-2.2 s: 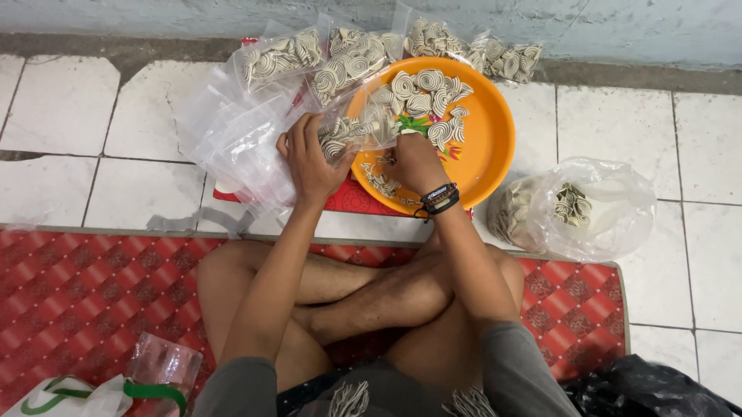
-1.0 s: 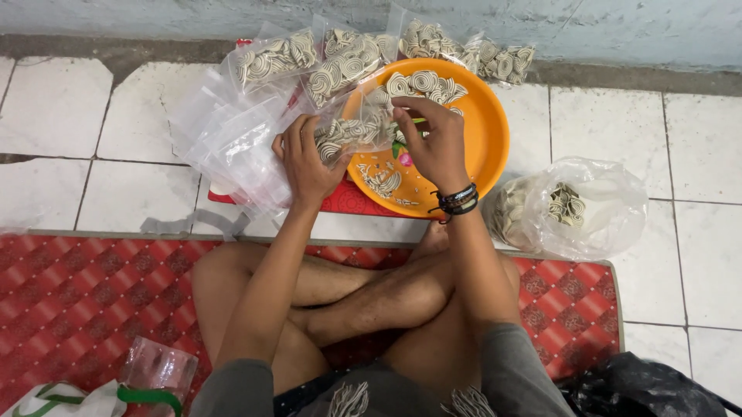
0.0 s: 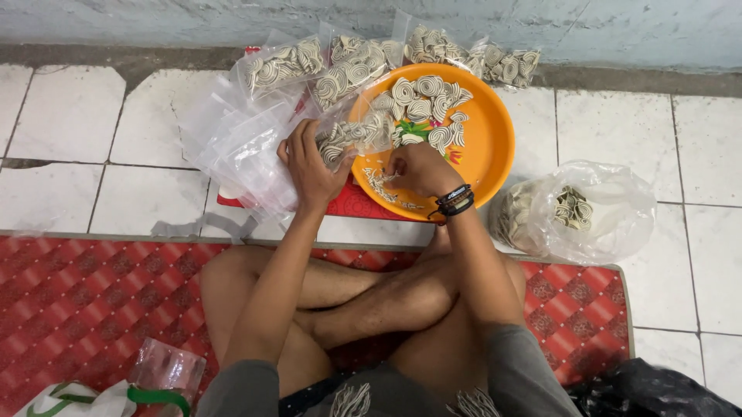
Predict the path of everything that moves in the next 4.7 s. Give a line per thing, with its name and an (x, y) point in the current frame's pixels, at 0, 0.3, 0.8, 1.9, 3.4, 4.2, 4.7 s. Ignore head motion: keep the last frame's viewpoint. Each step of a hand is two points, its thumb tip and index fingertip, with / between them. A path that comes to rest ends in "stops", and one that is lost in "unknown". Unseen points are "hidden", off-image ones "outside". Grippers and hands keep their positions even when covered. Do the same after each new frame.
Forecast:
round spiral cracker: (439, 138) hidden hidden (437, 139) hidden (434, 153) (434, 153)
left hand: (359, 148)/(321, 121) (359, 151)/(321, 121) (364, 152)/(328, 124) (362, 153)/(328, 124) (355, 151)/(328, 126) (362, 158)/(329, 126) (365, 158)/(341, 123)
right hand: (390, 188)/(393, 177) (408, 147)/(411, 135) (393, 134)/(392, 113) (434, 158)/(435, 142) (389, 123)/(374, 135) (374, 135)/(389, 176) (369, 142)/(389, 184)

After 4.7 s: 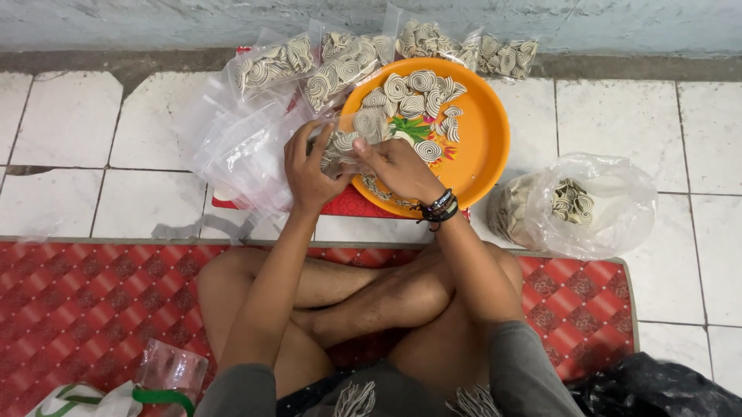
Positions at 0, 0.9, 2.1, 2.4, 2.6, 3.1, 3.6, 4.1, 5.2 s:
round spiral cracker: (428, 151) (428, 151) (428, 151) (428, 151) (428, 151) (427, 153) (416, 176) stops
small spiral cracker piece: (450, 129) (450, 129) (441, 130) (441, 131) (442, 130) (436, 131) (441, 146) (447, 161) (439, 167)
right hand: (362, 142)/(383, 184) (386, 123)/(378, 158) (442, 141)/(445, 131) (458, 132)/(452, 124) (459, 130)/(453, 118) (434, 138)/(427, 125) (435, 148)/(431, 133) (441, 146)/(442, 140) (437, 173)/(444, 158)

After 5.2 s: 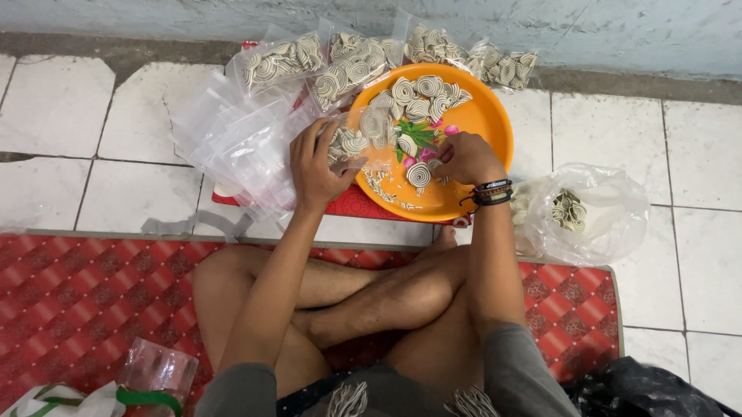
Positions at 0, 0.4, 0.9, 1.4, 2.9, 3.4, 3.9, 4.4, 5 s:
round spiral cracker: (419, 175) (419, 175) (419, 175) (419, 175) (419, 175) (419, 175) (419, 175) (412, 171) (386, 146)
curled spiral cracker: (407, 145) (407, 145) (407, 145) (407, 145) (406, 149) (398, 127) hidden hidden hidden
small spiral cracker piece: (438, 169) (442, 174) (425, 103) hidden hidden hidden hidden hidden hidden
right hand: (436, 175)/(443, 161) (436, 168)/(440, 152) (419, 110)/(435, 95) (415, 112)/(419, 105) (415, 156)/(413, 144) (407, 134)/(407, 118) (438, 156)/(441, 154) (421, 167)/(421, 160) (404, 139)/(401, 131)

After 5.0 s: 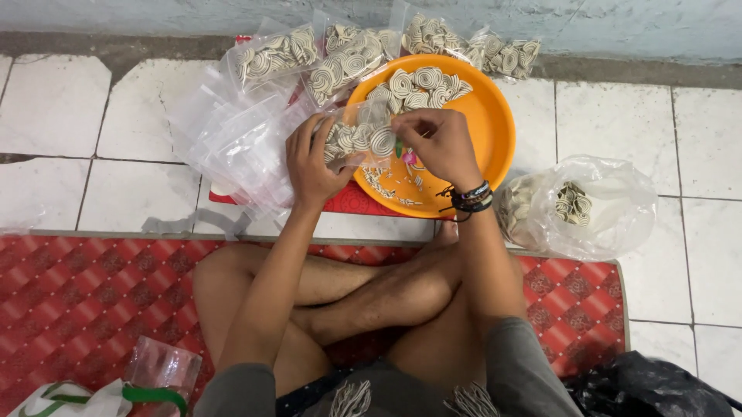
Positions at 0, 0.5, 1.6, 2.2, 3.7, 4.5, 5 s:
clear zip bag of spiral crackers: (352, 139) (353, 139) (351, 138) (350, 138) (350, 141) (349, 140) (336, 137)
round spiral cracker: (381, 141) (362, 139) (358, 137) (357, 137) (355, 140) (355, 140) (339, 134)
left hand: (368, 155)/(334, 119) (366, 153)/(333, 118) (364, 156)/(332, 119) (367, 155)/(333, 121) (365, 155)/(332, 120) (364, 156)/(332, 120) (333, 146)/(321, 116)
right hand: (400, 133)/(397, 125) (398, 149)/(384, 144) (409, 126)/(401, 119) (417, 182)/(418, 165) (402, 176)/(403, 167) (382, 131)/(392, 119) (411, 141)/(416, 99)

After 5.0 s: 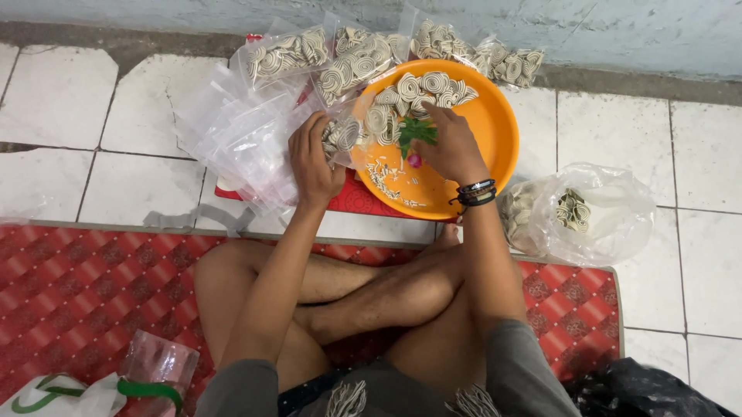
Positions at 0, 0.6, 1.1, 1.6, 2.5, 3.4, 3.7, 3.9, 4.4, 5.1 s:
oval spiral cracker: hidden (400, 129) (422, 124) (445, 120) (445, 120) (445, 120) hidden hidden hidden (438, 127)
left hand: (342, 147)/(330, 117) (351, 149)/(335, 118) (354, 148)/(335, 118) (349, 149)/(336, 117) (352, 148)/(334, 117) (360, 150)/(335, 119) (355, 149)/(335, 118) (362, 151)/(336, 118) stops
right hand: (418, 145)/(425, 104) (398, 152)/(399, 127) (409, 146)/(414, 111) (402, 144)/(393, 135) (388, 162)/(393, 160) (403, 159)/(403, 152) (418, 127)/(417, 112) (419, 113)/(426, 94) (437, 113)/(434, 102) (432, 144)/(438, 132)

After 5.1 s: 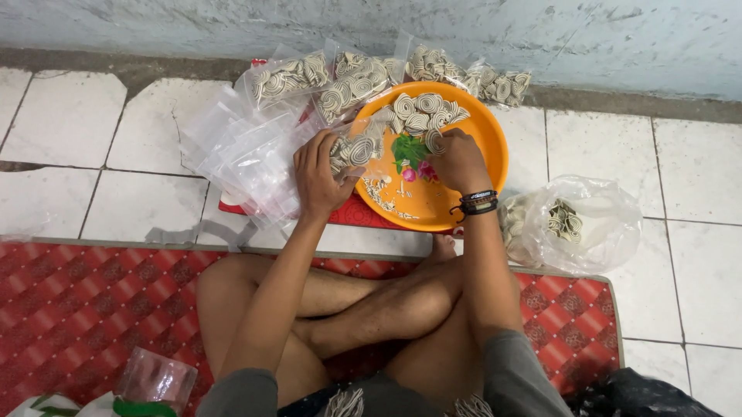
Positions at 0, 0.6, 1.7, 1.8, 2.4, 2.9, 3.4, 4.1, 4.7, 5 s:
clear zip bag of spiral crackers: (356, 151) (356, 151) (357, 149) (356, 149) (355, 149) (357, 148) (361, 148) (365, 142) (285, 97) (266, 110)
oval spiral cracker: (435, 141) (414, 155) hidden hidden hidden hidden hidden hidden hidden hidden
left hand: (368, 166)/(338, 135) (368, 166)/(338, 135) (365, 164)/(337, 134) (361, 163)/(336, 133) (363, 163)/(337, 134) (365, 164)/(337, 133) (357, 164)/(340, 130) (354, 155)/(346, 122) (315, 119)/(276, 99) (301, 119)/(255, 103)
right hand: (429, 157)/(435, 146) (417, 161)/(416, 158) (392, 185)/(388, 180) (395, 181)/(390, 178) (406, 143)/(400, 140) (430, 153)/(424, 148) (402, 163)/(386, 144) (391, 164)/(382, 134) (399, 150)/(398, 115) (400, 149)/(394, 123)

